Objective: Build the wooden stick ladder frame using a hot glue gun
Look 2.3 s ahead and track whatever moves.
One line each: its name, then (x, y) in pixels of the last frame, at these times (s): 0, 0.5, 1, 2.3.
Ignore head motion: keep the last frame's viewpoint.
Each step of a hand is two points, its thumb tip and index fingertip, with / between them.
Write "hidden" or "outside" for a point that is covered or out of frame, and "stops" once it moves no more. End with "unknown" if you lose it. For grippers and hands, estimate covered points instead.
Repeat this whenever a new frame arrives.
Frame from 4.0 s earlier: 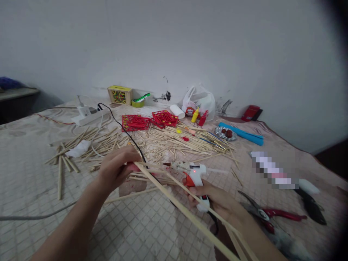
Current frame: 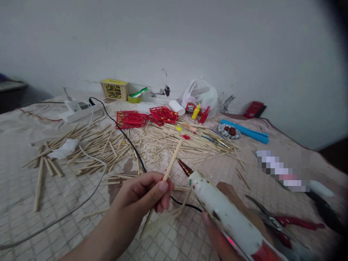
wooden stick ladder frame: (171, 190) (173, 190) (173, 190) (167, 169)
left hand: (171, 183)/(173, 198) (173, 185)/(173, 202) (172, 185)/(172, 205) (152, 165)/(148, 167)

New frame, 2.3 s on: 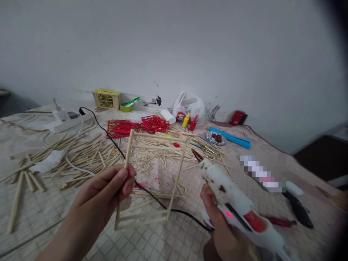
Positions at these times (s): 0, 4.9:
left hand: (137, 175)/(134, 176) (137, 180)/(136, 188)

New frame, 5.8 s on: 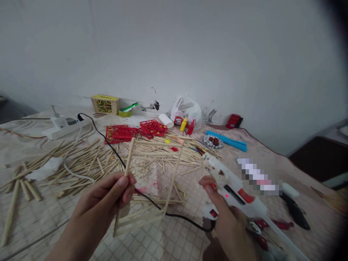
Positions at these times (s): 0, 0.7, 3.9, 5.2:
wooden stick ladder frame: (148, 184) (140, 179) (147, 191) (131, 166)
white hot glue gun: hidden (213, 171) (204, 186) (204, 186)
left hand: (136, 183)/(134, 183) (125, 172)/(125, 171) (126, 172)/(130, 176) (111, 159)/(115, 161)

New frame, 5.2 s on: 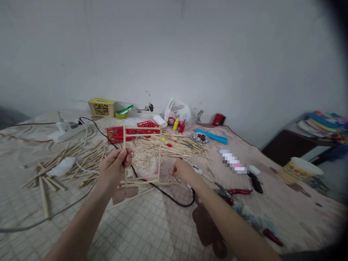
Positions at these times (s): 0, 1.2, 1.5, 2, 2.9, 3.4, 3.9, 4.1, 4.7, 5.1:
wooden stick ladder frame: (142, 155) (161, 171) (167, 174) (170, 176) stops
short wooden stick: (172, 173) (182, 164) (181, 166) (178, 166) (176, 167) (175, 169) (175, 172) (176, 170) (182, 169) (198, 168)
left hand: (129, 151)/(131, 152) (151, 165)/(153, 172) (157, 173)/(157, 188) (158, 178)/(160, 191) (159, 180)/(163, 190) (160, 180)/(161, 192) (160, 180)/(161, 192) (160, 180)/(161, 193) (160, 180)/(164, 188) (158, 178)/(161, 188)
right hand: (174, 174)/(174, 174) (184, 170)/(181, 164) (185, 175)/(182, 168) (184, 175)/(182, 171) (182, 178)/(179, 170) (180, 179)/(178, 172) (178, 180)/(177, 172) (182, 179)/(179, 172) (187, 178)/(184, 175) (205, 170)/(198, 171)

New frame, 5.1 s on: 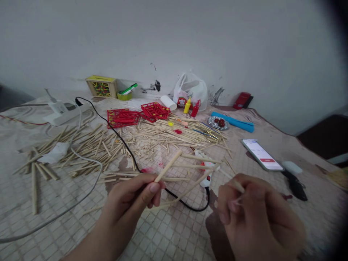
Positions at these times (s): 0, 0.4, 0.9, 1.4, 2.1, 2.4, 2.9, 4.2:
wooden stick ladder frame: (175, 181) (160, 167) (154, 165) (152, 161) (153, 164) (152, 163) (154, 164) (148, 165)
short wooden stick: (238, 187) (330, 158) hidden hidden hidden hidden hidden hidden
thin wooden stick: hidden hidden hidden hidden (167, 136) (165, 134) (164, 140) (160, 149)
left hand: (157, 184)/(162, 200) (142, 173)/(149, 180) (138, 163)/(140, 177) (134, 159)/(139, 166) (136, 160)/(138, 173) (135, 160)/(140, 170) stops
right hand: (246, 184)/(230, 187) (304, 161)/(298, 169) (238, 148)/(235, 153) (229, 145)/(225, 144) (188, 142)/(176, 140) (188, 142)/(172, 139) (172, 143)/(173, 146) (173, 157)/(172, 157)

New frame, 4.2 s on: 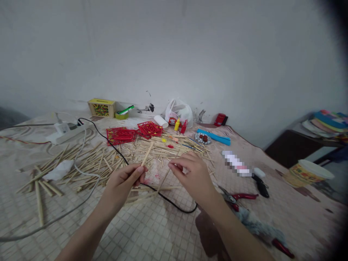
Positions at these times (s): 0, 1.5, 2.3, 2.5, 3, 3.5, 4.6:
right hand: (170, 164)/(169, 165) (170, 166)/(167, 163) (167, 163)/(163, 160) (164, 161)/(161, 160) (170, 159)/(167, 162) (172, 162)/(170, 164) (166, 164)/(166, 162)

